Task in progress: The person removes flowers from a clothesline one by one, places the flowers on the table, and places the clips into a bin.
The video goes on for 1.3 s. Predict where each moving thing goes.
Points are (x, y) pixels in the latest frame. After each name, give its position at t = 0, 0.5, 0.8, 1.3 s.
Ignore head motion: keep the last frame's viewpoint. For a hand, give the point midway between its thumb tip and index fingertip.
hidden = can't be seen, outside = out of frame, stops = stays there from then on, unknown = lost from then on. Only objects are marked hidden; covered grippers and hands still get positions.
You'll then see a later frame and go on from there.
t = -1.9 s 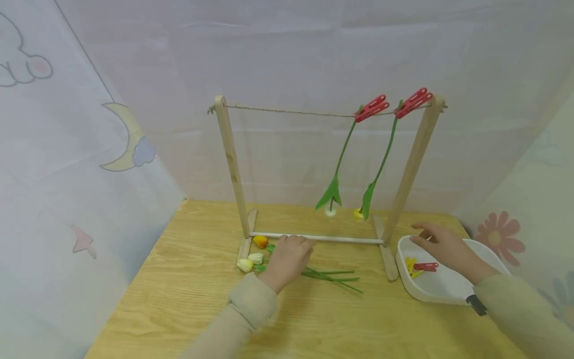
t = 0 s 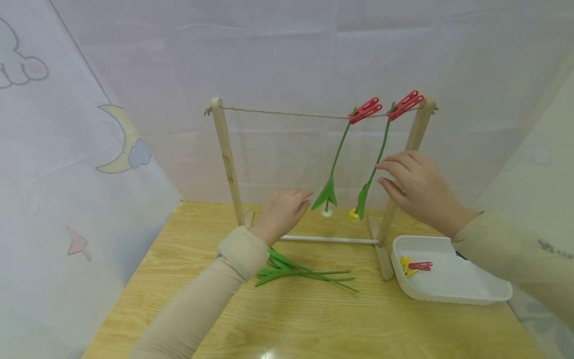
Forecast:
left hand: (319, 199) (323, 187) (329, 178) (334, 164)
right hand: (386, 175) (385, 160) (386, 144) (387, 111)

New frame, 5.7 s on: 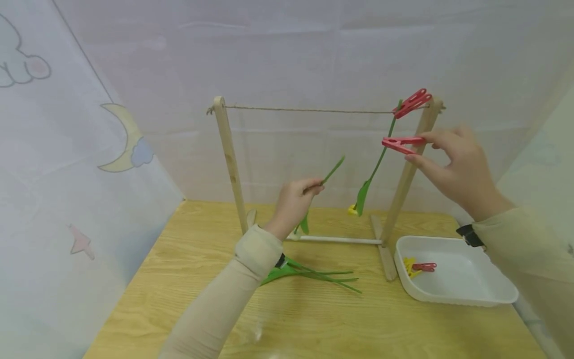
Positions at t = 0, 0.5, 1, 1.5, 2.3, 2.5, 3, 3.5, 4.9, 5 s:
white tulip: (315, 189) (312, 196) (304, 205) (301, 215) (303, 239) (303, 239) (305, 241) (306, 243) (302, 263) (302, 263)
red clothespin: (403, 145) (411, 162) (415, 179) (416, 193) (423, 212) (426, 217) (430, 230) (433, 239) (429, 263) (429, 263)
left hand: (331, 185) (328, 192) (325, 200) (325, 212) (330, 236) (330, 238) (335, 246) (335, 250) (338, 269) (338, 270)
right hand: (422, 150) (426, 167) (430, 183) (430, 197) (439, 215) (443, 220) (447, 231) (449, 241) (447, 263) (446, 266)

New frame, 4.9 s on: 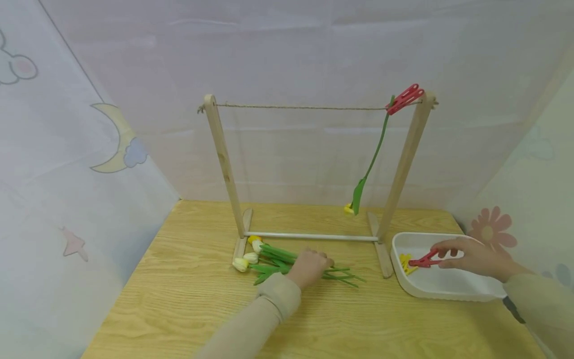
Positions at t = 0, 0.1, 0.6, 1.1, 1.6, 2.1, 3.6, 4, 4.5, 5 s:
red clothespin: (424, 260) (424, 260) (426, 265) (425, 268) (422, 272) (423, 273) (421, 279) stops
left hand: (334, 267) (334, 268) (331, 273) (330, 273) (328, 274) (327, 275) (323, 273) (324, 267) (321, 256) (321, 253)
right hand: (442, 260) (441, 262) (439, 266) (438, 270) (433, 273) (433, 274) unknown

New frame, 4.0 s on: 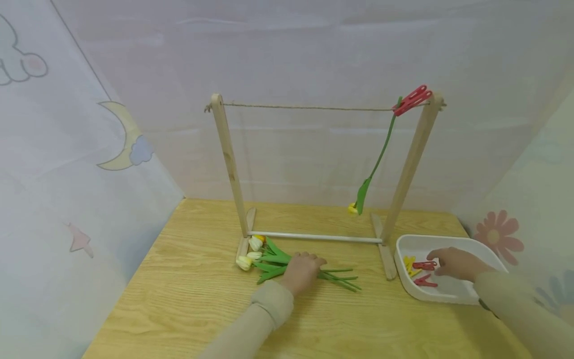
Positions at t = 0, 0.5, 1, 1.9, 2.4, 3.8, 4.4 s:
left hand: (327, 267) (325, 257) (325, 254) (328, 249) (333, 237) (343, 196) (358, 186)
right hand: (439, 269) (441, 257) (435, 245) (424, 233) (428, 218) (429, 180) (432, 152)

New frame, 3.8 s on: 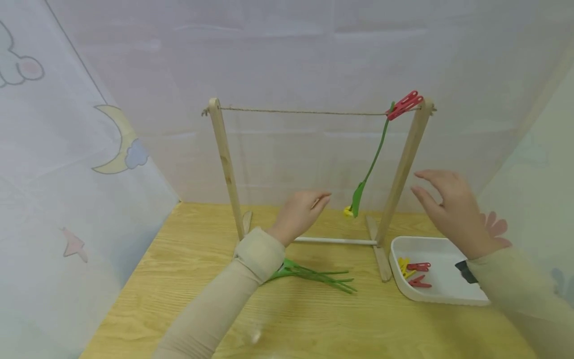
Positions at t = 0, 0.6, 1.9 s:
left hand: (339, 198) (353, 188) (378, 157)
right hand: (421, 181) (424, 154) (429, 86)

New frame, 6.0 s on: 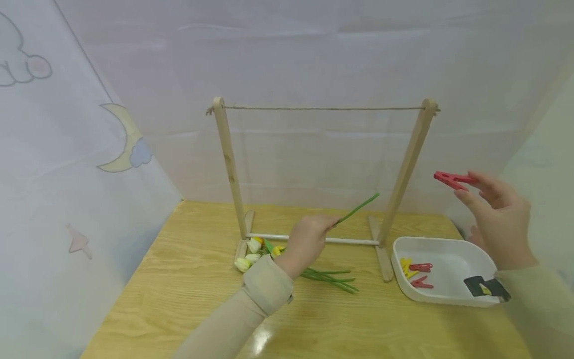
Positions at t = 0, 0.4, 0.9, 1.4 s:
yellow tulip: (322, 230) (316, 240) (310, 247) (306, 259)
red clothespin: (454, 179) (453, 195) (445, 213) (437, 227)
left hand: (344, 224) (335, 235) (331, 250) (326, 260)
right hand: (474, 180) (469, 196) (459, 212) (447, 224)

